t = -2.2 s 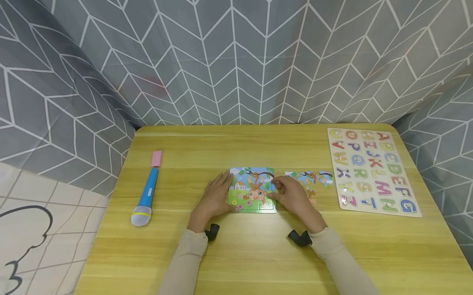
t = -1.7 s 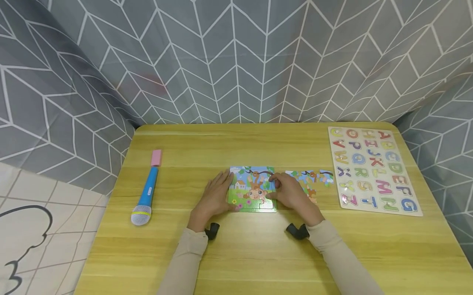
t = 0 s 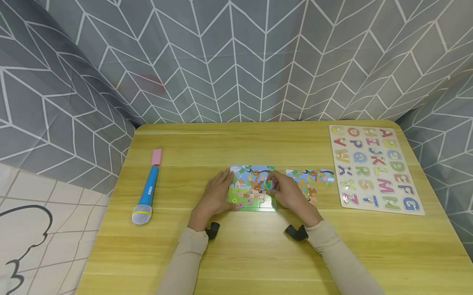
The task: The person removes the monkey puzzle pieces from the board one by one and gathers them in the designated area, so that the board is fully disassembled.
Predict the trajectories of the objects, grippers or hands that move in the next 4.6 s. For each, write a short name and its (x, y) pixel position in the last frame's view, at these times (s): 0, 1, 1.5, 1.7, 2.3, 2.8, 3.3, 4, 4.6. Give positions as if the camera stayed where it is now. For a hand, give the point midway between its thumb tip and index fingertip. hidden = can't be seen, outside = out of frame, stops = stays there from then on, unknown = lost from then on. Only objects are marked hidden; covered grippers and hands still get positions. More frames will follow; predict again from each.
blue-green jigsaw edge piece: (266, 185) (265, 188) (264, 191) (263, 190) (264, 187) (268, 187) (273, 187) (301, 184) (326, 185)
right hand: (265, 187) (265, 193) (261, 195) (257, 193) (257, 190) (259, 188) (267, 186) (296, 184) (321, 182)

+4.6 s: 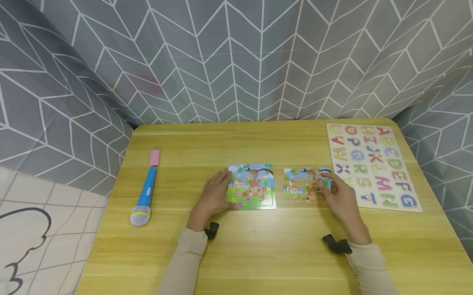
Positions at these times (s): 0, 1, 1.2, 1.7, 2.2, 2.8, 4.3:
right hand: (319, 180) (323, 186) (323, 188) (322, 190) (322, 189) (323, 191) (316, 188)

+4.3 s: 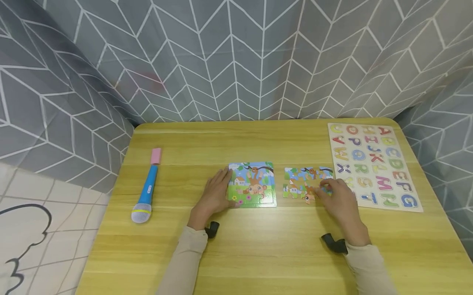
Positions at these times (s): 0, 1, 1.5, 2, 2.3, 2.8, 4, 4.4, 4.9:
left hand: (233, 188) (236, 193) (235, 197) stops
right hand: (316, 187) (265, 196) (255, 198) (254, 198) (254, 198) (254, 198) (253, 198) (251, 200) (249, 201)

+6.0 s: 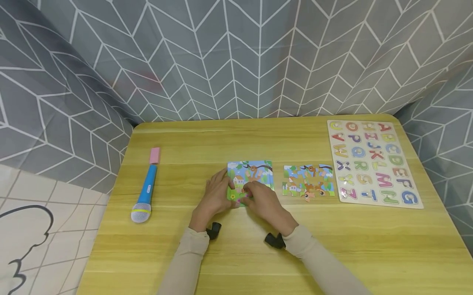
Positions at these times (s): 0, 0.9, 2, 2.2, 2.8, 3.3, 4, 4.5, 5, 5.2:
green corner jigsaw piece with flowers: (235, 195) (235, 195) (235, 194) (235, 194) (235, 194) (245, 194) (278, 202) (289, 204) stops
right hand: (240, 198) (239, 198) (238, 198) (238, 198) (240, 195) (249, 194) (283, 202) (293, 204) stops

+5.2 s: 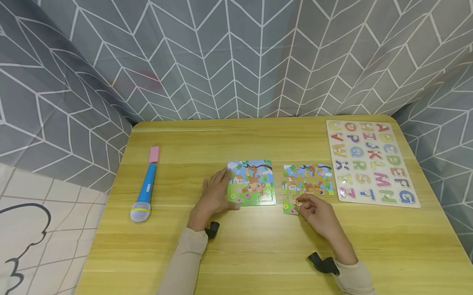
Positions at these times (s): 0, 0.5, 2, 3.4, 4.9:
right hand: (295, 204) (294, 206) (293, 204) (279, 200) (261, 196)

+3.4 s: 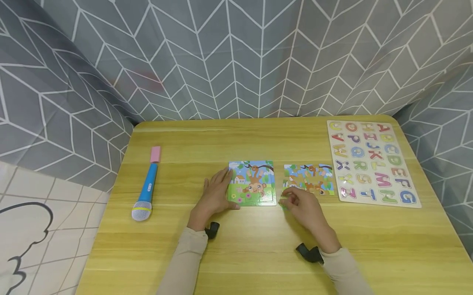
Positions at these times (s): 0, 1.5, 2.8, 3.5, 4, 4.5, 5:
right hand: (280, 199) (262, 195) stops

